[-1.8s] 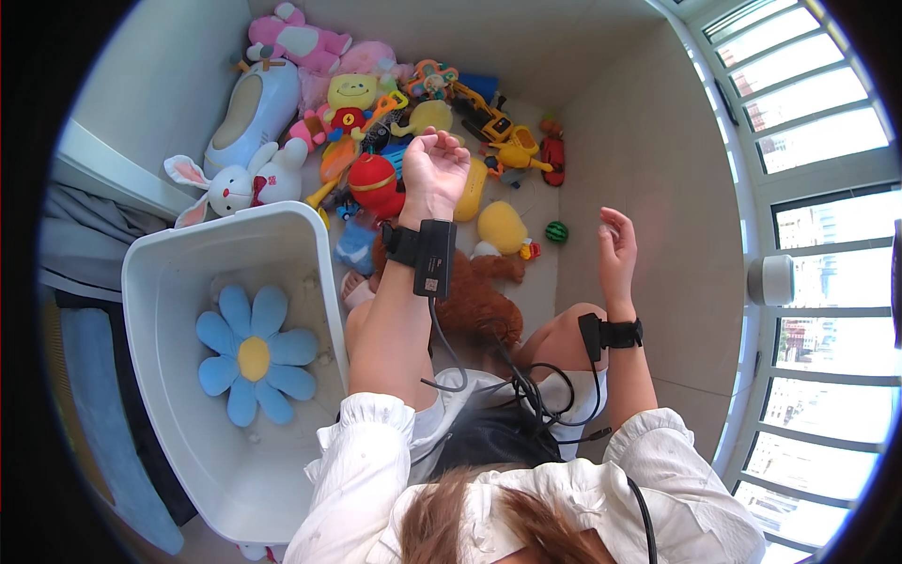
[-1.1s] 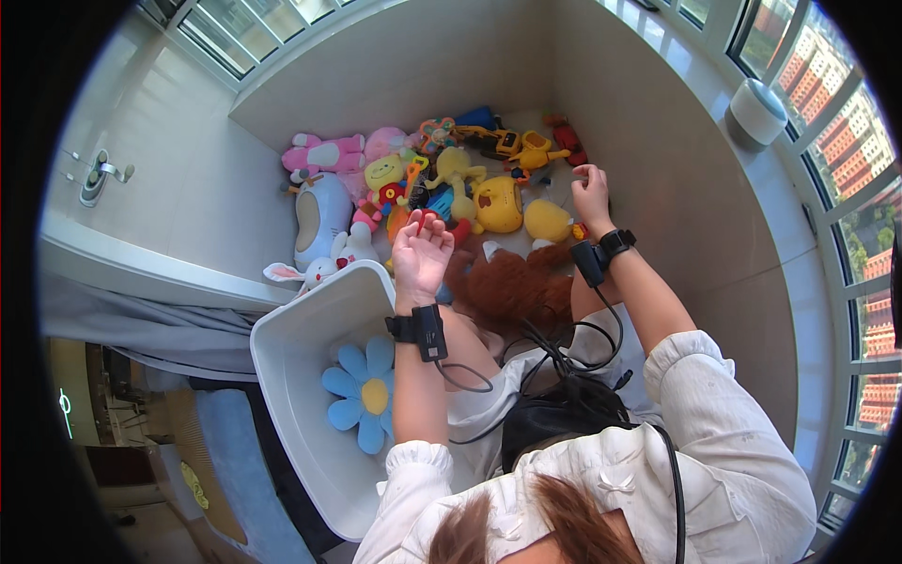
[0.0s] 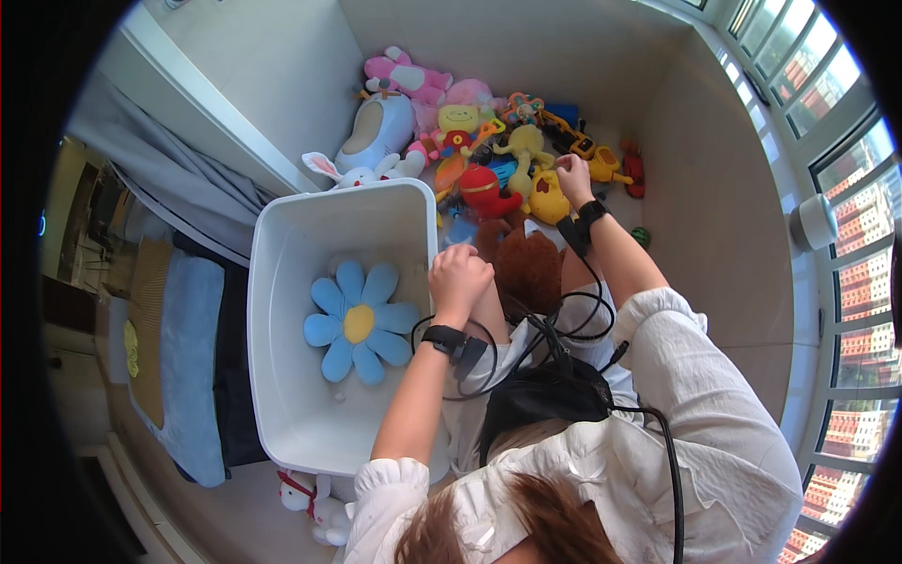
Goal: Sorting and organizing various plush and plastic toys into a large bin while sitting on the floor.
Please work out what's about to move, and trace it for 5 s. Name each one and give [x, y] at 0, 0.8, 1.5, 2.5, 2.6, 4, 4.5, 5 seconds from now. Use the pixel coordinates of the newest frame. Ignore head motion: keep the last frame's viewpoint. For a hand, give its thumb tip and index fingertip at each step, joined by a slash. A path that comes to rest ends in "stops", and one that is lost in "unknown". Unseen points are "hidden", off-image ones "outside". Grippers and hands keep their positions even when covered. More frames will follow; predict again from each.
yellow duck plush: [523, 149] [523, 149] [523, 149] [523, 149] [523, 149] [523, 149] [520, 149] [513, 121]
left hand: [484, 265]/[473, 255] [568, 271]/[563, 250] [571, 208]/[571, 199] [552, 183]/[555, 173] [554, 185]/[556, 176] [541, 187]/[540, 179] [526, 175]/[527, 168] [533, 165]/[530, 155]
right hand: [561, 168]/[560, 161] [630, 188]/[629, 178] [558, 163]/[553, 165] [525, 208]/[531, 210] [526, 209]/[532, 210] [522, 204]/[519, 193] [518, 202]/[520, 188] [535, 150]/[542, 140]

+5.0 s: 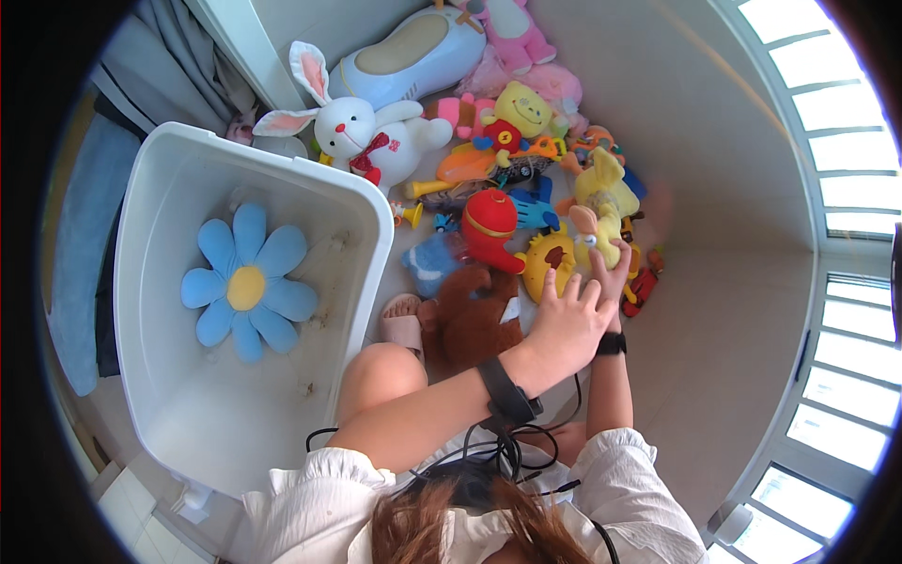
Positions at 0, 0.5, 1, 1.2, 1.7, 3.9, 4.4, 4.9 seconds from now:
yellow duck plush: [602, 202] [757, 352] [279, 305] [249, 271] [319, 257] [325, 272] stops
left hand: [594, 323]/[601, 305] [644, 387]/[665, 363] [328, 407]/[330, 364] [260, 330]/[262, 301] [308, 302]/[304, 280] unknown
right hand: [594, 252]/[609, 244] [630, 482]/[665, 482] [575, 542]/[606, 545] [649, 480]/[667, 465] [657, 447]/[661, 442] [613, 428]/[614, 424] [611, 431]/[611, 427] [690, 344]/[689, 337]

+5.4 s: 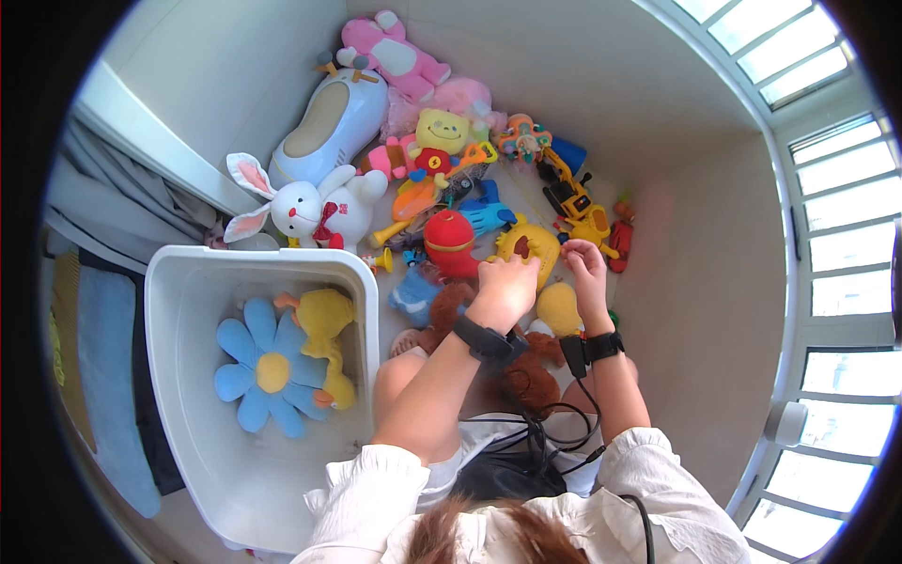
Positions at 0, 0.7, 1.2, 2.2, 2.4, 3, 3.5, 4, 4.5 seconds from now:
left hand: [523, 280]/[527, 269] [531, 321]/[544, 305] [547, 319]/[559, 308] [523, 274]/[526, 264] [530, 270]/[532, 262] [519, 266]/[520, 257] [510, 269]/[509, 262] [514, 267]/[513, 262] [521, 264]/[519, 257]
right hand: [571, 251]/[569, 243] [639, 296]/[634, 288] [676, 319]/[671, 309] [494, 195]/[494, 184] [498, 187]/[496, 176] [482, 216]/[483, 206] [506, 163]/[507, 156] [483, 139]/[488, 130] [506, 160]/[506, 155]

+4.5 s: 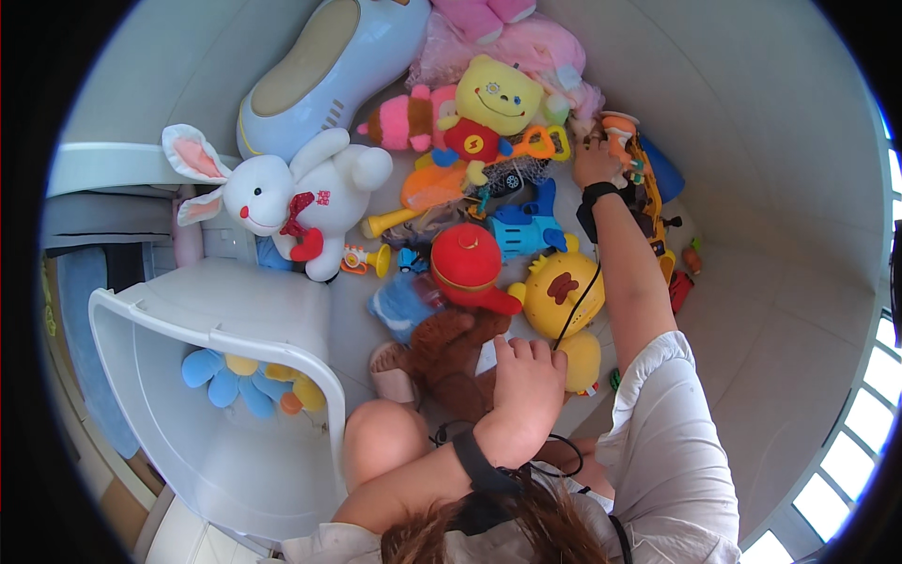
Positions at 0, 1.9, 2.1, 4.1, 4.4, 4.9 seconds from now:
doll in pink dress: [533, 51] [567, 73] [588, 76] [684, 379] [719, 536] outside
orange and teal activity toy: [622, 145] [607, 236] stops
left hand: [545, 375]/[546, 361] [578, 409]/[582, 387] [571, 416]/[582, 393] [575, 443]/[602, 425] [595, 449]/[639, 446] outside
right hand: [580, 154]/[581, 145] [581, 125]/[593, 120] [601, 119]/[615, 115] [716, 440]/[720, 437] [719, 552]/[729, 554] outside

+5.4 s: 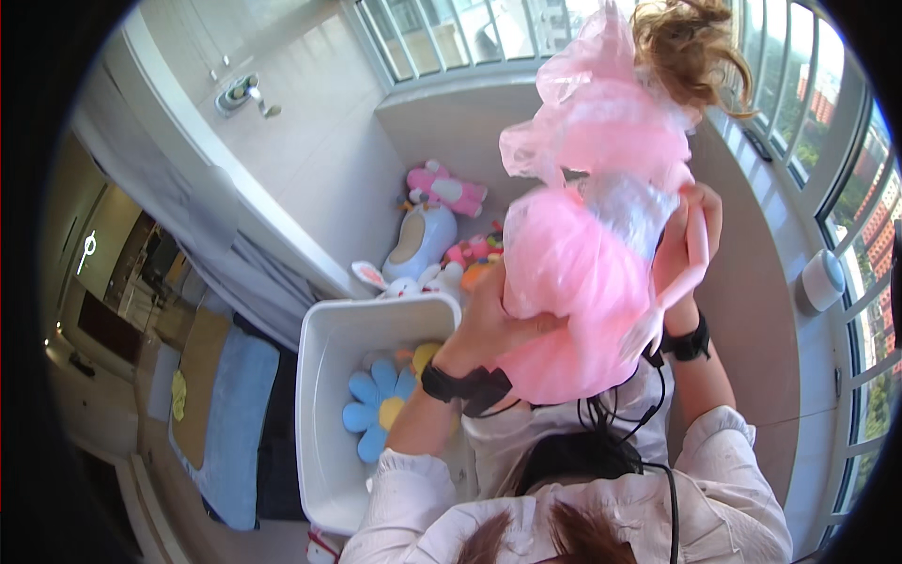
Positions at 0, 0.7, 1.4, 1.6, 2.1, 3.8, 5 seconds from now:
doll in pink dress: [599, 247] [281, 502] [422, 434] [430, 427] [440, 427] [448, 431] [448, 431]
left hand: [562, 328]/[545, 253] [238, 545]/[222, 544] [409, 451]/[401, 434] [421, 441]/[414, 428] [441, 449]/[438, 433] [528, 348]/[513, 310] [512, 385]/[500, 323]
right hand: [677, 194]/[684, 194] [606, 269]/[611, 217] [647, 267]/[657, 223] [661, 272]/[673, 230] [683, 286]/[696, 246] [694, 368]/[717, 337] [579, 329]/[580, 282]

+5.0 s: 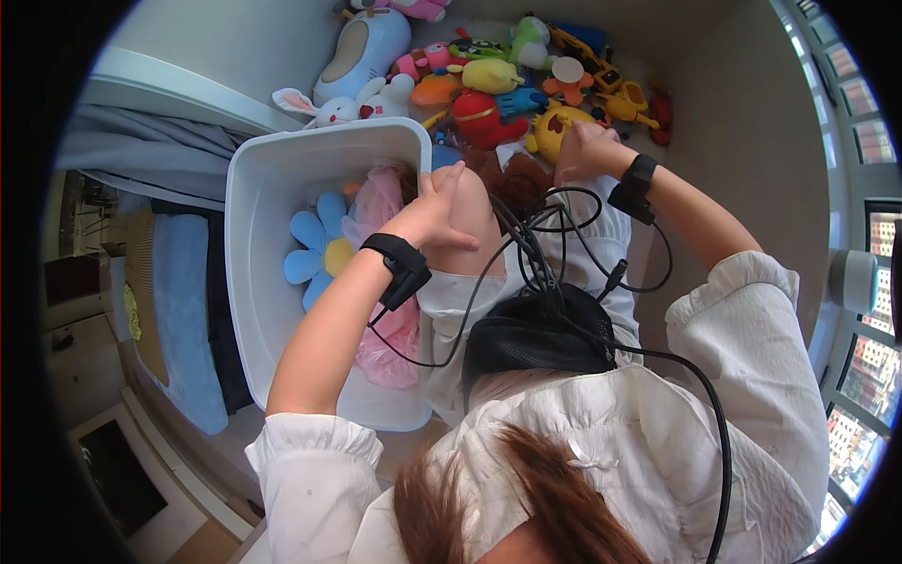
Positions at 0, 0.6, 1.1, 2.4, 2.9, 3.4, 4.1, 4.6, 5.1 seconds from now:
left hand: [470, 247]/[458, 161] [481, 204]/[471, 130] [509, 187]/[499, 118] [495, 189]/[489, 118] [615, 118]/[601, 94] [575, 102]/[575, 94] [556, 110]/[558, 103] [569, 117]/[570, 108] [575, 118]/[577, 110]
right hand: [563, 178]/[572, 117] [678, 216]/[695, 186] [670, 204]/[689, 175] [664, 181]/[683, 142] [655, 181]/[671, 144] [640, 35]/[640, 27] [608, 42]/[609, 43] [610, 50]/[613, 54] [600, 44]/[602, 46]

